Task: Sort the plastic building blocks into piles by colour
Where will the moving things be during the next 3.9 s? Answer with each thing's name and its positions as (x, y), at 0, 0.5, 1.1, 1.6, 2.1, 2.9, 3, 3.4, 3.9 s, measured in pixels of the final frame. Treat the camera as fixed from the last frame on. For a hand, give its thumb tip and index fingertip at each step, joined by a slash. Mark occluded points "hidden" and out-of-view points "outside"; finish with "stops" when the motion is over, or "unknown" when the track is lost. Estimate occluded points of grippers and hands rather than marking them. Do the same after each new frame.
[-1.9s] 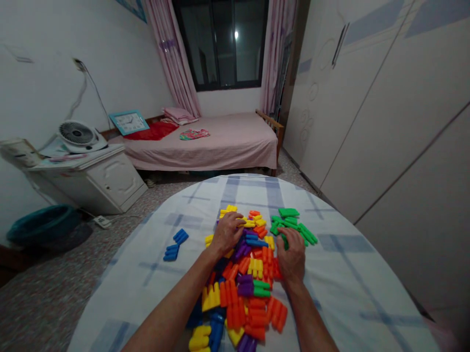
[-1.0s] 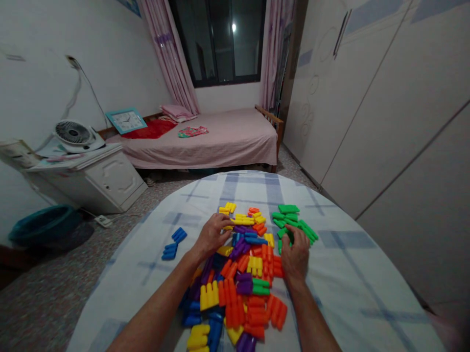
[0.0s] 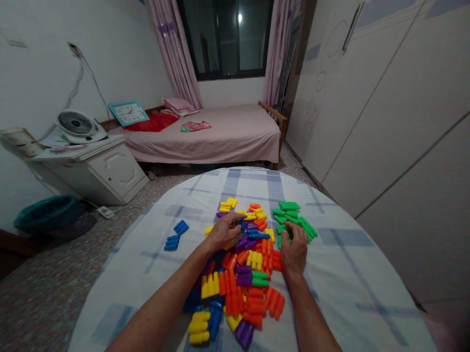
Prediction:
bunch of blue blocks: (255, 234) (262, 231) (261, 234) (250, 221) (183, 220) stops
yellow block: (209, 231) (209, 231) (209, 231) (209, 231) (209, 231) (233, 227) (232, 230) (231, 229) hidden
left hand: (240, 227)/(247, 218) (259, 237)/(258, 232) (255, 234)/(261, 231) (246, 227)/(245, 225) (179, 221)/(177, 221) (235, 221)/(237, 220) (235, 222)/(237, 224) (242, 203)/(242, 200) (244, 220)/(242, 225)

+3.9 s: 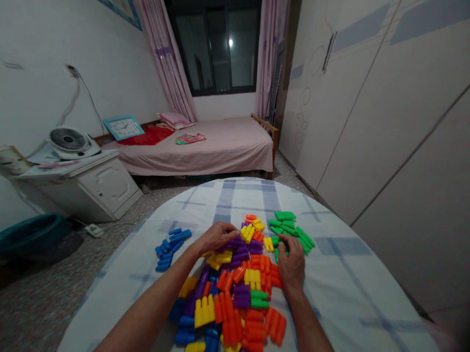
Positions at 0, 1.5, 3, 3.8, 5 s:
orange block: (275, 276) (275, 276) (275, 276) (323, 290) (337, 314)
left hand: (239, 233)/(238, 239) (192, 272)/(197, 258) (190, 280)/(199, 278) (191, 279)/(199, 279) (192, 279)/(197, 286)
right hand: (282, 243)/(278, 237) (283, 243)/(277, 238) (277, 274)/(270, 263) (321, 286)/(327, 275) (292, 305)/(287, 294)

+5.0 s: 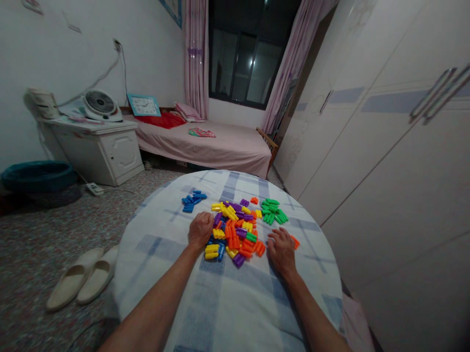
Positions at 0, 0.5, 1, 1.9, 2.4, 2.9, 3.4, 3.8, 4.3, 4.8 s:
green block: (251, 238) (258, 235) (278, 229) (278, 229) (276, 228) (269, 218) hidden hidden hidden hidden
orange block: (259, 248) (259, 248) (261, 247) (286, 241) hidden hidden hidden hidden hidden hidden
right hand: (270, 239)/(268, 236) (260, 238)/(260, 234) (261, 243)/(260, 234) (285, 248)/(292, 240) (277, 232)/(278, 225) (276, 214)/(277, 207) (258, 216)/(254, 212) (260, 216)/(259, 209) (255, 227)/(253, 222) (257, 241)/(255, 229)

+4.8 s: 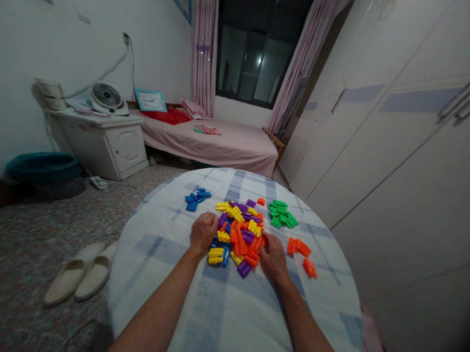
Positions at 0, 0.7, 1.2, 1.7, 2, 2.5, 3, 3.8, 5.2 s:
bunch of orange blocks: (258, 243) (277, 237) (298, 245) (292, 243) stops
bunch of orange blocks: (252, 258) (252, 258) (252, 258) (252, 258) (252, 258) (251, 254) (257, 250) (258, 255) (281, 249)
right hand: (264, 246)/(262, 233) (283, 241)/(284, 229) (312, 245)/(314, 240) unknown

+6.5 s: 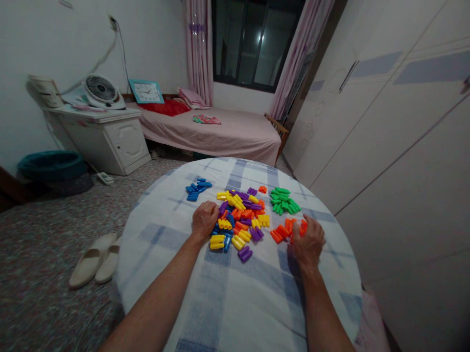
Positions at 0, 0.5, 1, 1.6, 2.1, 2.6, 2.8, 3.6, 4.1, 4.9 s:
orange and yellow block piece: (242, 232) (240, 230) (240, 234) (298, 220) (312, 230) (312, 236) stops
blue block: hidden hidden hidden hidden hidden hidden hidden (211, 227) (205, 223) (189, 196)
left hand: (217, 207)/(218, 212) (217, 207)/(218, 212) (217, 207)/(218, 212) (217, 206)/(218, 212) (217, 207)/(218, 212) (215, 205)/(220, 207) (218, 205)/(223, 202) (212, 232)/(216, 222) (205, 224)/(208, 219) (184, 202)/(183, 197)
right hand: (295, 224)/(301, 216) (240, 237)/(240, 223) (243, 239)/(241, 232) (300, 222)/(301, 219) (310, 230)/(313, 227) (261, 227)/(258, 220) (258, 226)/(256, 221) stops

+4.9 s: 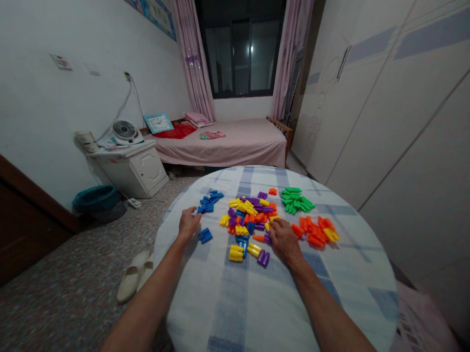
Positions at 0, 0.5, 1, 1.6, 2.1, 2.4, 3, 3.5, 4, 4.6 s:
blue block: (205, 236) (208, 236) (205, 201) (208, 202) (208, 202) hidden hidden hidden hidden hidden
blue block: (250, 228) (250, 228) (250, 228) (250, 227) (249, 226) (215, 207) (211, 208) (211, 208) hidden hidden
blue block: (242, 240) (242, 240) (242, 240) (242, 240) (242, 240) (242, 240) (242, 240) (245, 233) (207, 208) (213, 213)
left hand: (201, 215)/(200, 210) (208, 235)/(207, 237) (212, 204)/(210, 200) (249, 230)/(250, 225) (251, 225)/(251, 224) (217, 209)/(216, 209) (244, 243)/(239, 240) (247, 238)/(246, 234) (210, 213)/(207, 206) (246, 254)/(245, 244)

